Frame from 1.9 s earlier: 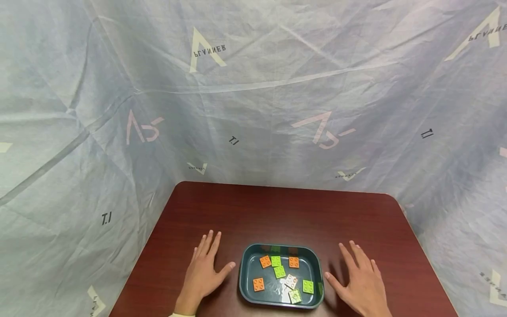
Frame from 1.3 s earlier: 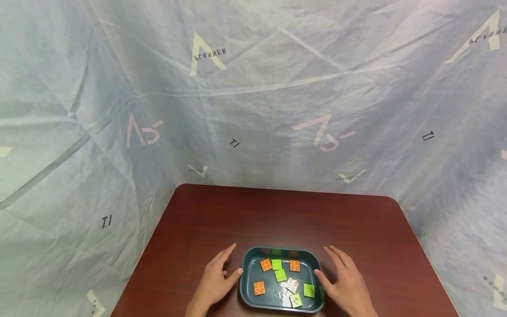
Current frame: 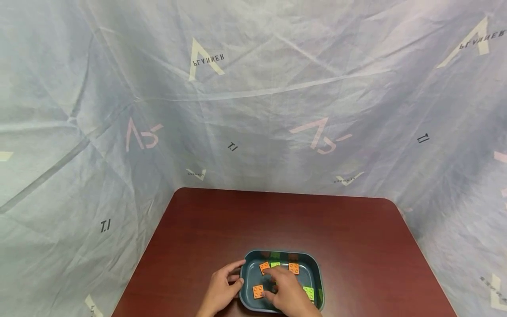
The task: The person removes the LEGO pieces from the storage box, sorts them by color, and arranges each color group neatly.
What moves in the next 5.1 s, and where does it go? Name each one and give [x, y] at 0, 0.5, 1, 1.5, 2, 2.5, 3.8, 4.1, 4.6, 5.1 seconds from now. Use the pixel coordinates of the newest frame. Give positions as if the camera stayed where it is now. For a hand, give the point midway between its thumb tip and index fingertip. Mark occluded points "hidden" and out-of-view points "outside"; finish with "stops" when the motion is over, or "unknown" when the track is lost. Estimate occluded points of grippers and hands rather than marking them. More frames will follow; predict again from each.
orange square LEGO piece: [258, 291] [258, 291] [257, 292] [257, 292] [258, 290] [262, 283] [261, 234] [258, 230] [258, 224] [256, 218]
right hand: [261, 285] [254, 291] [253, 296] [254, 295] [254, 293] [257, 287] [259, 236] [256, 231] [256, 225] [255, 219]

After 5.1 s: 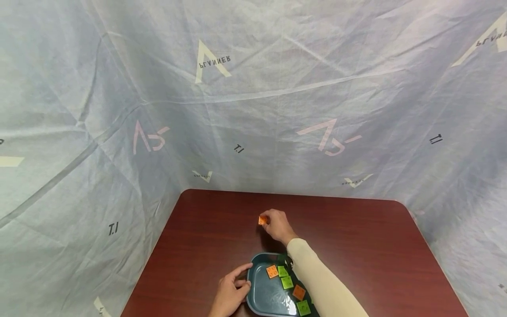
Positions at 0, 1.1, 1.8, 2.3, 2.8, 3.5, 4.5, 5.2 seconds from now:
right hand: [262, 222] [268, 224] [267, 218] [267, 213] [271, 224] [277, 255] [281, 287] [281, 289]

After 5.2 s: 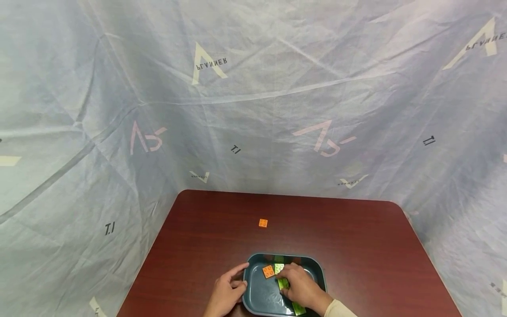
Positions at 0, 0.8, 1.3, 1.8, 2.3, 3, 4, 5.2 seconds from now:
green square LEGO piece: [283, 284] [284, 281] [283, 274] [281, 266] [278, 250] [271, 236] [265, 231] [262, 235]
right hand: [277, 288] [280, 284] [280, 276] [278, 268] [275, 253] [267, 239] [262, 232] [261, 236]

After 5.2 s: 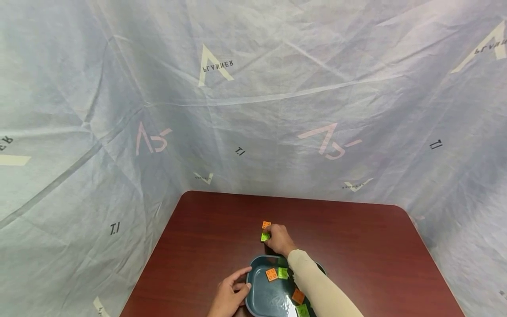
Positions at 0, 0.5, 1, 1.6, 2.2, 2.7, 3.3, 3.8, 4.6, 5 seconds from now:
right hand: [264, 239] [264, 239] [264, 237] [265, 237] [265, 260] [266, 270] [267, 276] stops

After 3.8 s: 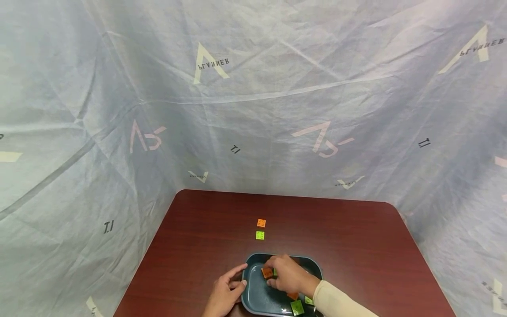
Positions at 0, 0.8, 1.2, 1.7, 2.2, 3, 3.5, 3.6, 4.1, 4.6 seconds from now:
orange square LEGO piece: [267, 272] [267, 272] [268, 273] [268, 277] [267, 276] [273, 274] [275, 267] [275, 265] [274, 251] [275, 238]
right hand: [264, 277] [262, 278] [263, 277] [263, 280] [263, 279] [268, 276] [270, 270] [270, 268] [270, 253] [272, 239]

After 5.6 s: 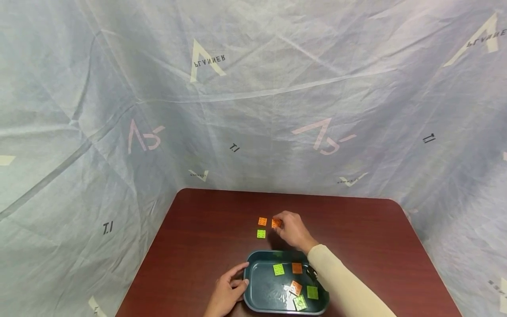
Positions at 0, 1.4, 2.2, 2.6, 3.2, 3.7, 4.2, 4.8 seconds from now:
right hand: [275, 225] [272, 223] [272, 224] [273, 223] [277, 217] [277, 216] [274, 223] [274, 245]

